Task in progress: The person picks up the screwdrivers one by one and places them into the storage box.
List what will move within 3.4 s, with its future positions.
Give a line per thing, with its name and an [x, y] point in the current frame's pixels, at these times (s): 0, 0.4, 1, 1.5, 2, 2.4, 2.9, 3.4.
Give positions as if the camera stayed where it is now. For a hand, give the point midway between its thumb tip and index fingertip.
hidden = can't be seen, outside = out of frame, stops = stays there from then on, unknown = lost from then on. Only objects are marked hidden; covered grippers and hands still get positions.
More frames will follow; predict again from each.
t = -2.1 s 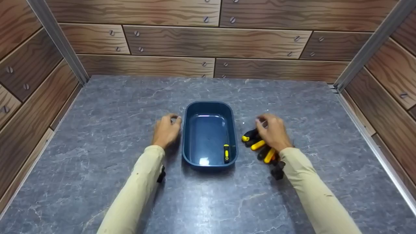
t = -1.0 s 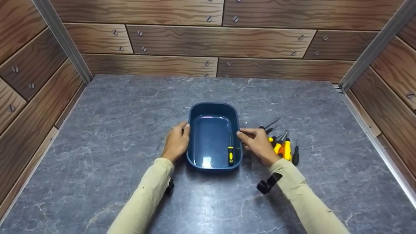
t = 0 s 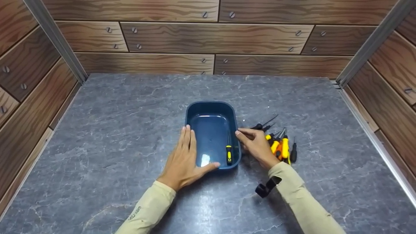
yellow-handled screwdriver: [285, 146] [285, 146] [285, 146] [284, 149] [285, 149] [286, 148] [269, 131] [228, 129]
right hand: [241, 134] [243, 135] [275, 130] [289, 142] [288, 145] [289, 145] [275, 127] [236, 125]

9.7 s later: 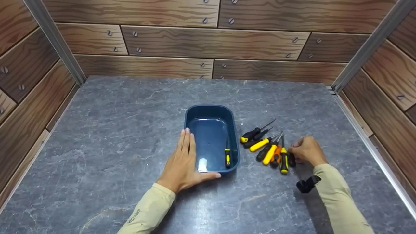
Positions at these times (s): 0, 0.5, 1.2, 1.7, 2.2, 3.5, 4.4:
small black screwdriver: [292, 157] [294, 153] [272, 137] [254, 134] [228, 137] [199, 155] [198, 159]
right hand: [295, 153] [295, 149] [277, 131] [258, 128] [234, 131] [206, 148] [204, 152]

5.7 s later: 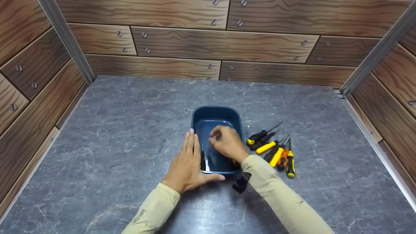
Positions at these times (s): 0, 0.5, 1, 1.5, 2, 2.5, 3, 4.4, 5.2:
large black and yellow flathead screwdriver: [291, 161] [291, 161] [291, 161] [291, 161] [291, 161] [291, 161] [292, 160] [262, 128] [225, 137]
right hand: [217, 141] [255, 124] [287, 132] [299, 150] [295, 156] [294, 159] [294, 157] [268, 127] [233, 134]

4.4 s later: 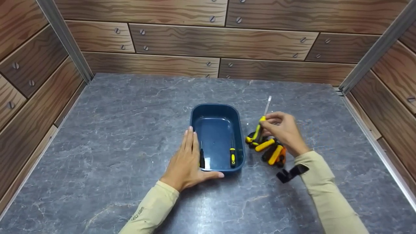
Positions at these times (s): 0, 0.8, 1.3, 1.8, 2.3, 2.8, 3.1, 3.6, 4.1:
large black and yellow flathead screwdriver: [261, 125] [224, 135] [214, 146] [210, 151] stops
right hand: [267, 125] [232, 132] [221, 143] [216, 148] [215, 150] [214, 150] [214, 150] [217, 143] [232, 126]

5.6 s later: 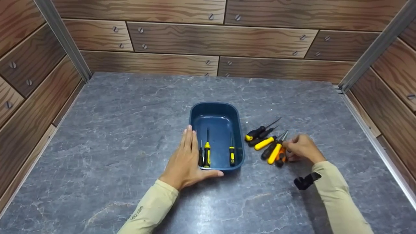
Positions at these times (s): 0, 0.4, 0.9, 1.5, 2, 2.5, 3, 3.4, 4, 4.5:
orange and black screwdriver: [281, 154] [281, 154] [280, 155] [283, 155] [285, 152] [280, 142] [264, 133] [247, 132] [224, 136] [217, 145]
right hand: [288, 149] [287, 150] [286, 151] [287, 151] [288, 148] [284, 137] [269, 128] [253, 127] [231, 132] [222, 141]

